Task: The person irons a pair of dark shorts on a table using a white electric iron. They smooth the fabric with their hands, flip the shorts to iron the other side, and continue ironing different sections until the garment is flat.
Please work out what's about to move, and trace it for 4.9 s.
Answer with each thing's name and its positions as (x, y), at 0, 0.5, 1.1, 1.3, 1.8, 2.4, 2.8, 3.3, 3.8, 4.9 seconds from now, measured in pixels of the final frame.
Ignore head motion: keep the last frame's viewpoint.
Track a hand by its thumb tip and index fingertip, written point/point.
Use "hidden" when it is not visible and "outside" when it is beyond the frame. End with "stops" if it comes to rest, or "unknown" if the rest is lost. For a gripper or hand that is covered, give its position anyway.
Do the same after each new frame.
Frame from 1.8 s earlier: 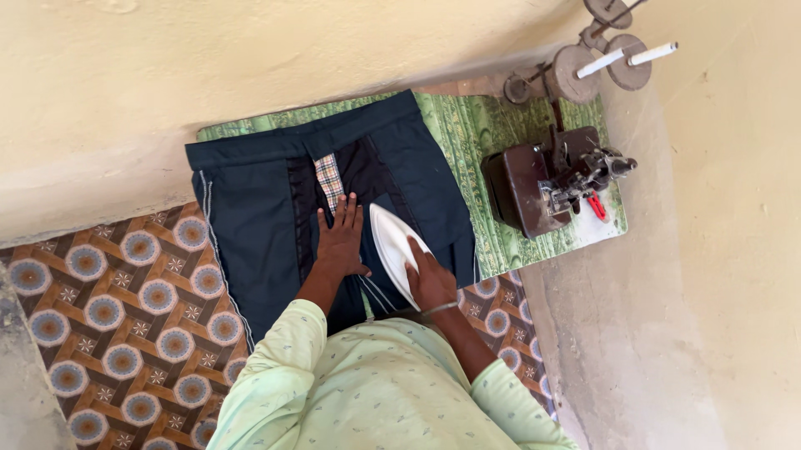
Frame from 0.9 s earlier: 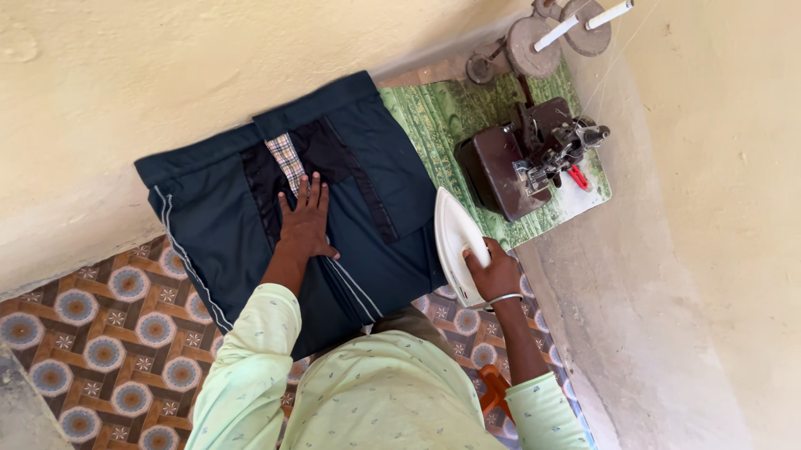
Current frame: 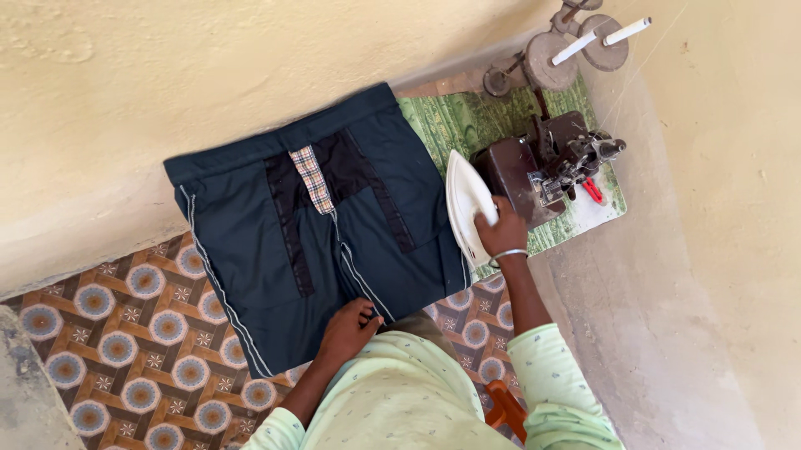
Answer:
white electric iron: (472, 210) (445, 142) (449, 122) (449, 118) (450, 120) (450, 133) stops
dark navy shorts: (325, 222) (329, 226) (330, 226) (330, 226) (331, 227) (329, 225) (328, 240) (325, 235) (330, 237) (334, 242)
left hand: (381, 319)/(370, 304) (371, 317)/(356, 297) (363, 328)/(349, 313) (363, 325)/(349, 311) (370, 324)/(359, 310) (376, 331)/(367, 316) (377, 331)/(361, 316) (381, 321)/(370, 326) (375, 323)/(369, 323) (385, 328)/(372, 317)
right hand: (477, 214)/(491, 198) (451, 146)/(465, 125) (453, 116)/(465, 108) (453, 112)/(467, 103) (453, 111)/(467, 105) (457, 276)/(462, 273) (458, 285)/(466, 279) (461, 284)/(469, 279) (471, 283)/(470, 283) (470, 281)/(475, 286)

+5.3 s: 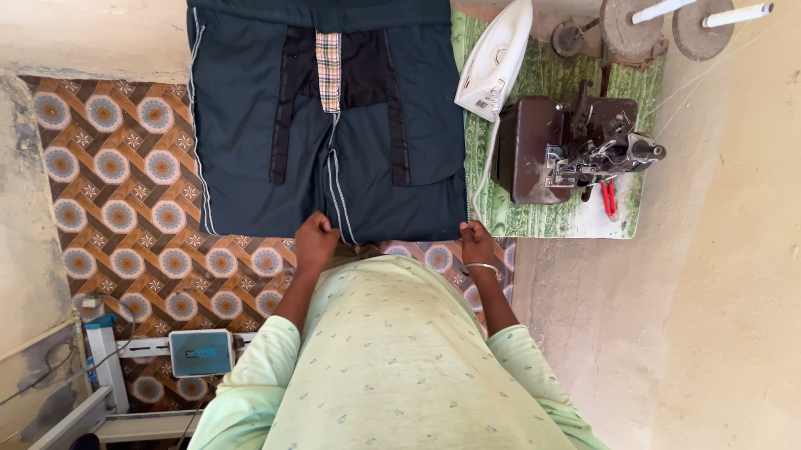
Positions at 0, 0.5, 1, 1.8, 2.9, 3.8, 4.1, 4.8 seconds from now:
dark navy shorts: (329, 122) (329, 120) (326, 120) (328, 123) (322, 146) (325, 120) (324, 129) (320, 125)
left hand: (333, 230)/(326, 230) (340, 235)/(333, 230) (348, 245)/(342, 246) (365, 190)/(358, 192) (411, 357)/(417, 280) (343, 216)/(327, 207) (353, 233)/(347, 229) (300, 147)/(306, 115)
right hand: (461, 223)/(459, 228) (443, 234)/(446, 232) (444, 238)/(448, 234) (436, 182)/(437, 187) (536, 323)/(488, 270) (432, 179)/(447, 161) (446, 175)/(456, 172) (400, 201)/(422, 176)

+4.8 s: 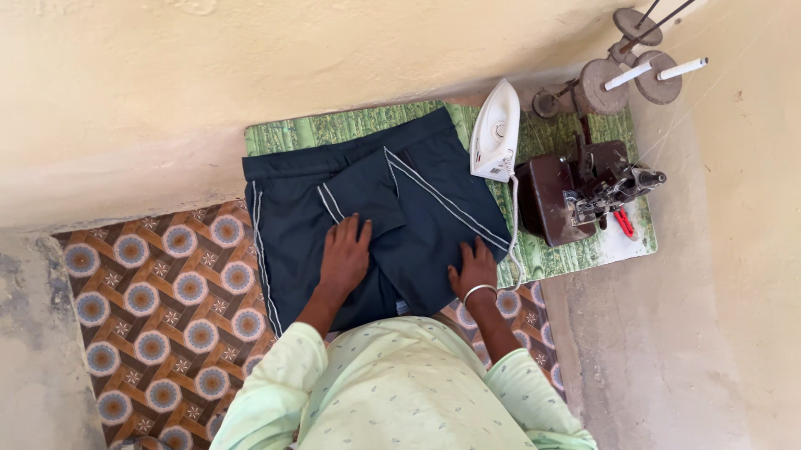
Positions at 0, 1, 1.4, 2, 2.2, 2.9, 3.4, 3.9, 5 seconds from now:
dark navy shorts: (373, 222) (374, 216) (373, 220) (368, 227) (369, 225) (371, 221) (372, 222) (366, 218) (358, 209)
left hand: (364, 246)/(366, 219) (284, 133)/(277, 127) (312, 174)/(284, 167) (272, 157)/(268, 154) (278, 144)/(277, 141) (299, 125)/(295, 96) (293, 135)/(307, 117) (365, 222)/(341, 185) (400, 248)/(380, 209)
right hand: (452, 269)/(465, 243) (443, 282)/(463, 242) (425, 309)/(435, 257) (440, 321)/(435, 267) (440, 319)/(436, 266) (426, 306)/(436, 265) (424, 306)/(435, 264) (420, 271)/(446, 231) (426, 262)/(448, 214)

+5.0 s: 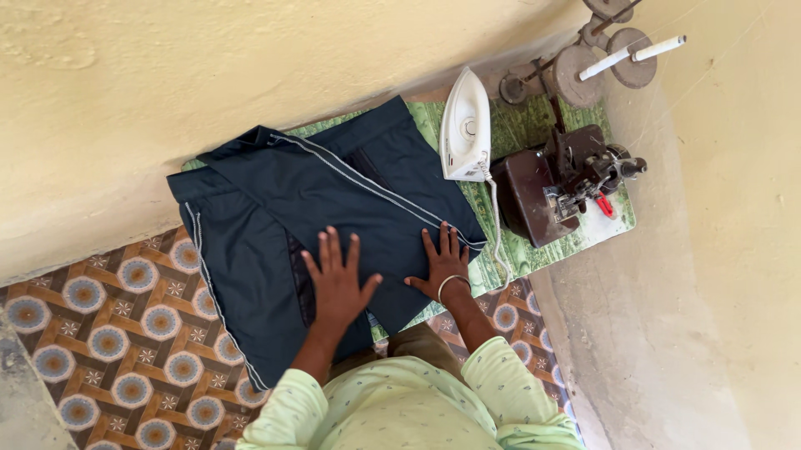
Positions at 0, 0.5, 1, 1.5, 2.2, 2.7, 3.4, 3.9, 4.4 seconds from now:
white electric iron: (466, 127) (466, 127) (464, 129) (460, 135) (454, 214) (408, 288) (461, 250) (438, 235) (418, 223)
dark navy shorts: (328, 235) (322, 234) (335, 242) (345, 240) (332, 241) stops
left hand: (379, 275)/(352, 235) (381, 297)/(362, 254) (376, 310)/(350, 274) (355, 359)/(311, 338) (385, 304)/(363, 263) (385, 323)/(346, 258) stops
right hand: (407, 282)/(425, 228) (419, 280)/(432, 237) (467, 148)/(485, 134) (463, 117)/(466, 124) (462, 223)/(465, 215) (403, 299)/(416, 282) (461, 253)/(470, 246) (440, 232)/(450, 227) (414, 215)/(424, 211)

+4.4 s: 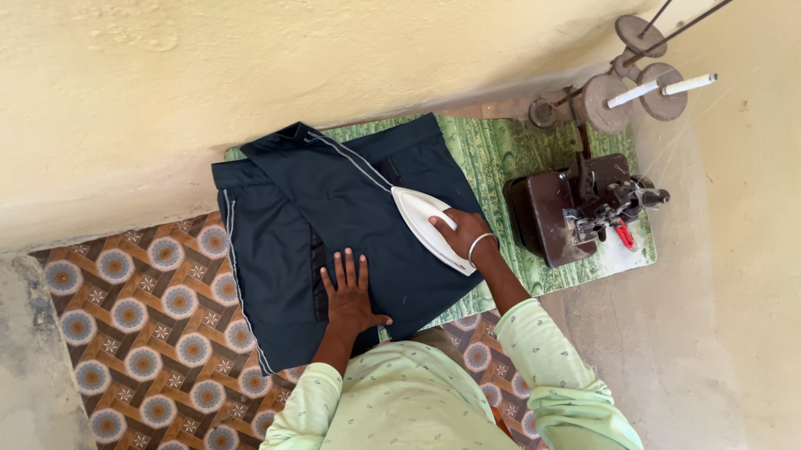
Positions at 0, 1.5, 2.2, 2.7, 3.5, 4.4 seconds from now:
white electric iron: (433, 228) (440, 233) (469, 249) (457, 238) (439, 196) (464, 190)
right hand: (431, 219)/(440, 216) (441, 224)/(452, 221) (471, 237)/(485, 240) (456, 234)/(471, 230) (440, 175)/(454, 186) (472, 167)/(483, 182)

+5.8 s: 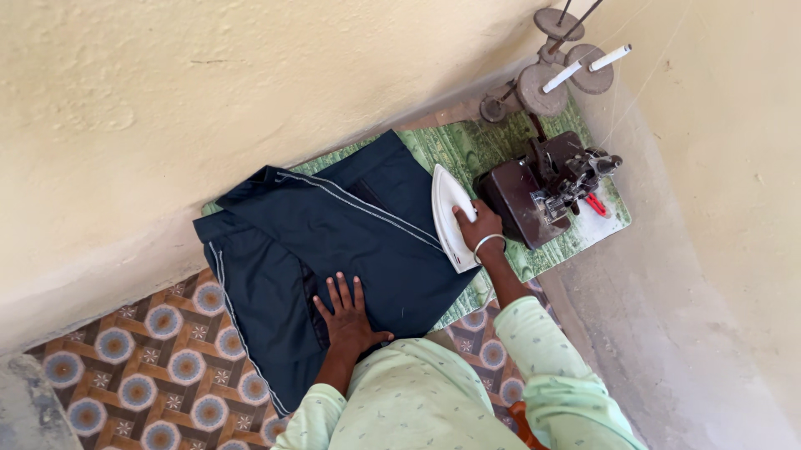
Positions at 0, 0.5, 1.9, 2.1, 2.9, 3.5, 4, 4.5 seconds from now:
white electric iron: (454, 219) (454, 277) (426, 313) (410, 317) (370, 309) (388, 293) (390, 282) (391, 283)
dark navy shorts: (330, 267) (334, 268) (347, 269) (346, 266) (352, 271) (342, 274) (350, 255) (349, 254)
left hand: (393, 339)/(354, 277) (392, 341)/(353, 279) (369, 352)/(332, 302) (368, 353)/(331, 303) (370, 356)/(332, 306) (335, 300)/(312, 287) (251, 195)/(231, 198) (254, 191)/(247, 189)
right hand: (454, 208)/(470, 204) (455, 280)/(467, 265) (431, 320)/(435, 300) (416, 329)/(418, 310) (368, 310)/(375, 290) (388, 290)/(390, 271) (389, 282)/(397, 267) (388, 290)/(397, 278)

